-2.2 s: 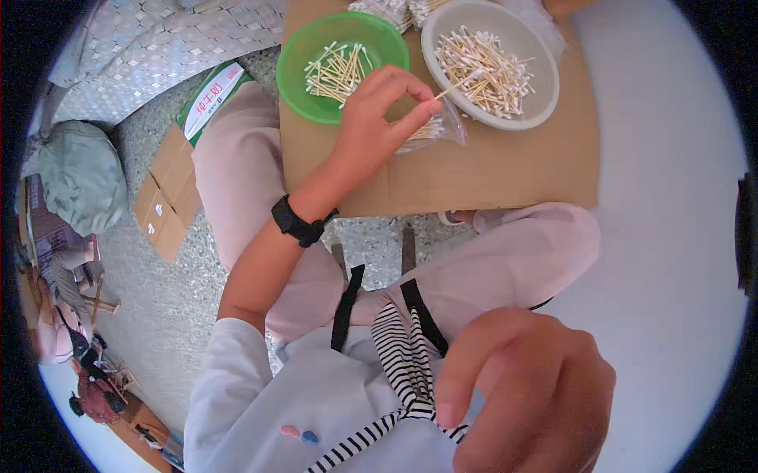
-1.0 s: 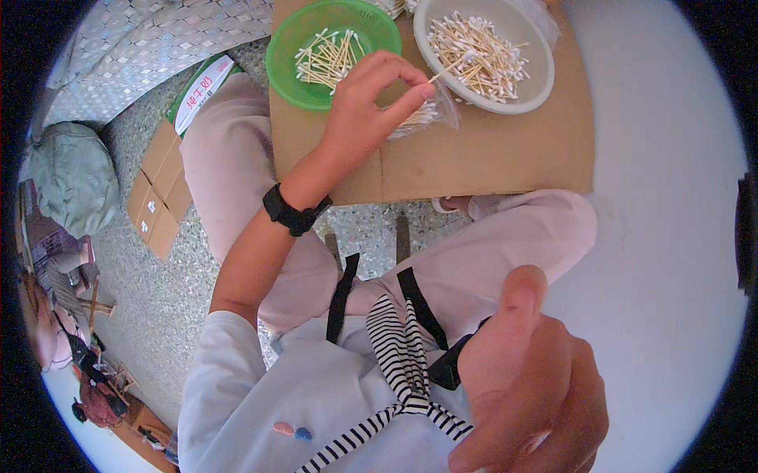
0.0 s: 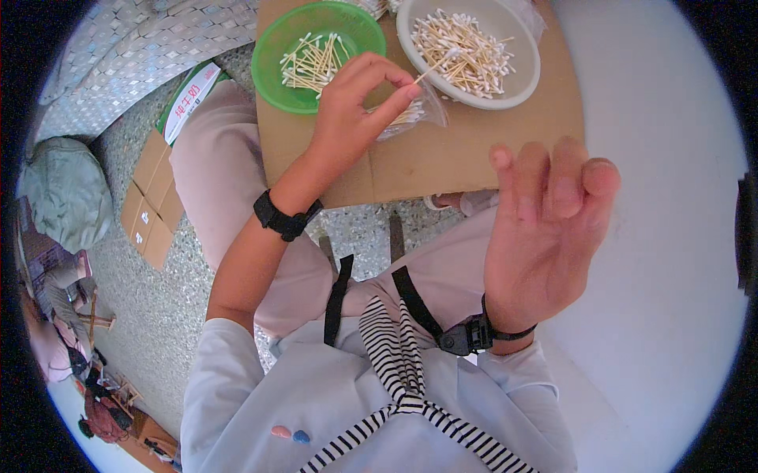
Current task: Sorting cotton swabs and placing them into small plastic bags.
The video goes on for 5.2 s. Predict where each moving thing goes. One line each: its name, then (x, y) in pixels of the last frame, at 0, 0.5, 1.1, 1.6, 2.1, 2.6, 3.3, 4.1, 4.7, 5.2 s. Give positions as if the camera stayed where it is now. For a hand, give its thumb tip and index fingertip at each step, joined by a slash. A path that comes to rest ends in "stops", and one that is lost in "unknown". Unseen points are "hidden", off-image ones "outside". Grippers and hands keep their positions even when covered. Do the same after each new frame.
wooden cotton swab: (428, 72) (428, 74) (434, 84) (431, 82) (433, 92) (406, 91) (420, 81) (475, 72) (473, 75) (466, 76)
left hand: (414, 94)/(403, 86) (414, 95)/(410, 88) (416, 91)/(407, 84) (404, 88)/(400, 79) (413, 108)/(408, 97) (394, 83)/(390, 69) (397, 87)/(401, 74) (405, 116)/(403, 98) (407, 104)/(400, 93) (403, 102)/(398, 91)
right hand: (610, 212)/(548, 173) (560, 148)/(573, 79) (466, 91)/(464, 78) (455, 90)/(457, 78) (444, 95)/(442, 84) (416, 114)/(421, 104) (439, 95)/(441, 86) (489, 75)/(490, 57) (489, 77)/(501, 61) (486, 75)/(490, 63)

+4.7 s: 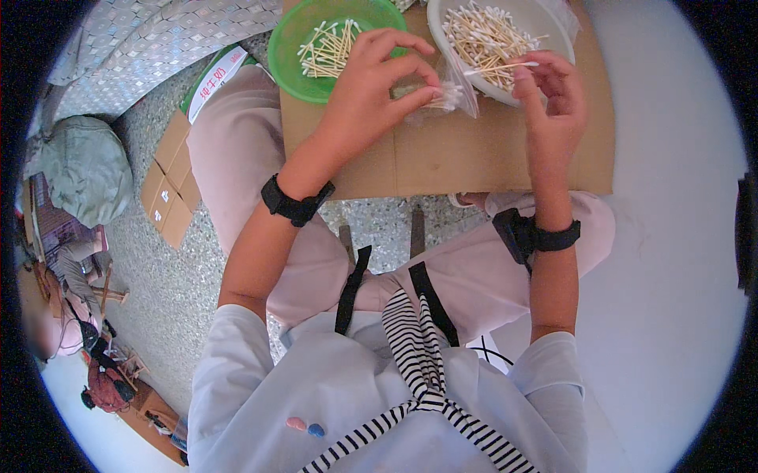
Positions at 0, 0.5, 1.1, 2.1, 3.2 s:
clear plastic bag of cotton swabs: (441, 97) (441, 94) (442, 92) (474, 64) (411, 41)
green plastic basket: (336, 46) (336, 46) (336, 46) (336, 46) (365, 51)
wooden cotton swab: (501, 69) (494, 69) (472, 79) hidden hidden
left hand: (432, 95)/(425, 83) (428, 92)/(424, 81) (429, 91)/(426, 78) (429, 84)/(438, 41) (389, 55)/(372, 1)
right hand: (517, 72)/(530, 56) (514, 69)/(518, 57) (489, 82)/(498, 68) (518, 70)/(541, 30) (456, 73)/(474, 18)

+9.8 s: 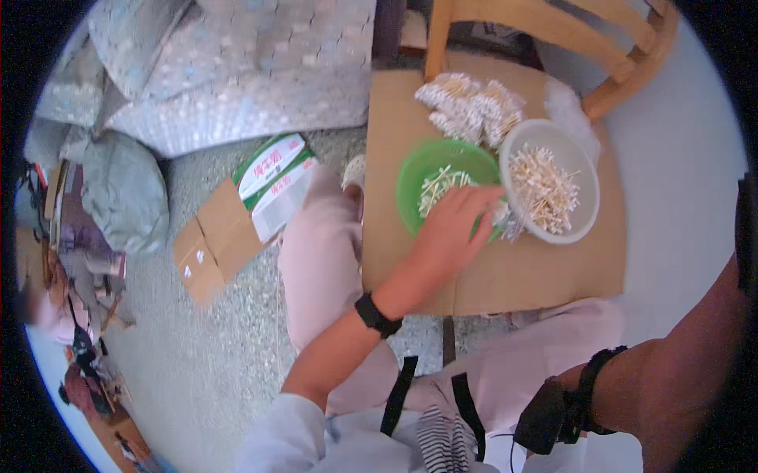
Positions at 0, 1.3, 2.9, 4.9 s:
left hand: (485, 218)/(496, 194) (479, 223)/(488, 191) (487, 210)/(492, 198) (510, 188)/(517, 171)

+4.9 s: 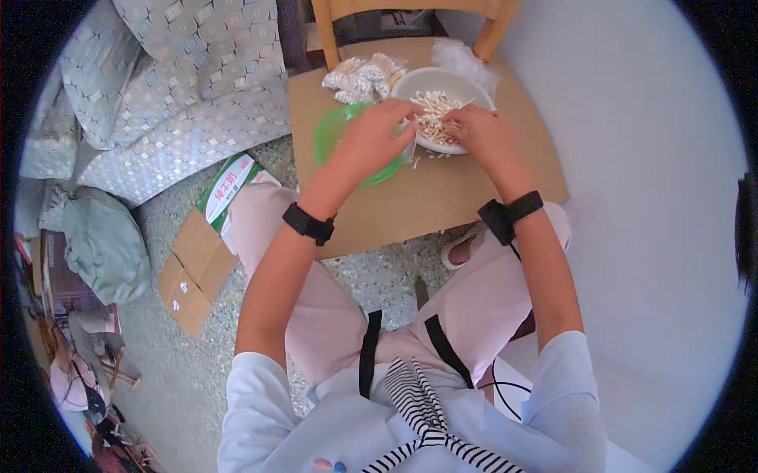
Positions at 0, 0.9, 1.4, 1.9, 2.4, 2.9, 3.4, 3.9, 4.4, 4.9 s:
clear plastic bag of cotton swabs: (403, 147) (403, 147) (403, 147) (403, 147) (403, 147) (398, 123) (399, 123) (400, 139) stops
wooden cotton swab: hidden (436, 111) (411, 122) (429, 106) (441, 120) (435, 121) (441, 107) hidden hidden hidden
left hand: (414, 128)/(419, 115) (428, 129)/(427, 122) (406, 123)/(403, 116) (414, 115)/(412, 105) (412, 189)/(433, 117) (409, 152)/(413, 95) (414, 154)/(417, 93) (411, 136)/(411, 84) (389, 103)/(391, 80) (389, 104)/(389, 84)
right hand: (449, 132)/(449, 120) (441, 108)/(435, 109) (427, 134)/(423, 133) (448, 111)/(438, 107) (460, 107)/(454, 106) (456, 108)/(446, 107) (460, 105)/(454, 101) (425, 141)/(412, 130) (443, 139)/(446, 109) (449, 120)/(450, 113)

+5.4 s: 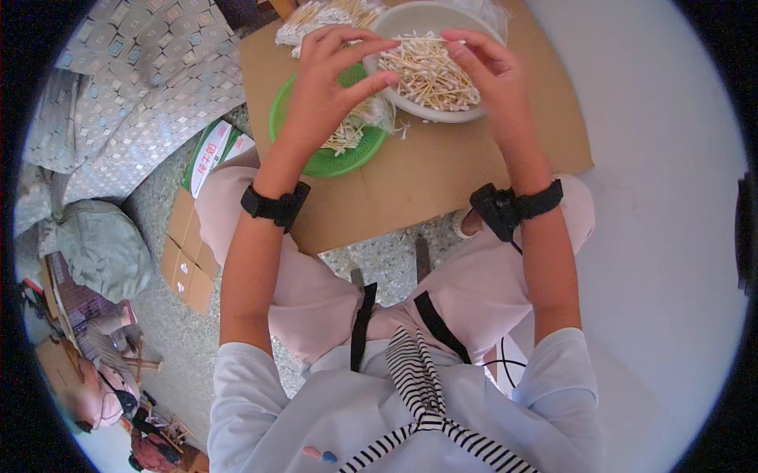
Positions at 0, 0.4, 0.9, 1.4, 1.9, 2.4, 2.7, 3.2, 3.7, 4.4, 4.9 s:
wooden cotton swab: (431, 43) (402, 58) (394, 52) (333, 86) hidden hidden hidden hidden hidden hidden hidden
wooden cotton swab: hidden hidden hidden hidden (439, 51) (399, 59) (342, 42) (303, 41) (301, 46) hidden hidden
left hand: (389, 74)/(391, 51) (385, 62)/(387, 50) (358, 47)/(362, 44) (336, 62)/(334, 70) (404, 68)/(404, 55) (389, 56)/(380, 56) (316, 33)/(322, 35) (293, 27)/(302, 30) (285, 32)/(291, 35) (320, 48)/(334, 5) (325, 36)/(351, 6)
right hand: (451, 47)/(442, 36) (418, 67)/(409, 59) (430, 58)/(419, 46) (445, 77)/(448, 64) (450, 44)/(441, 43) (415, 81)/(412, 73) (504, 38)/(497, 27) (512, 97)/(506, 77) (500, 83)/(502, 88) (448, 61)/(451, 45) (431, 71)/(424, 60)

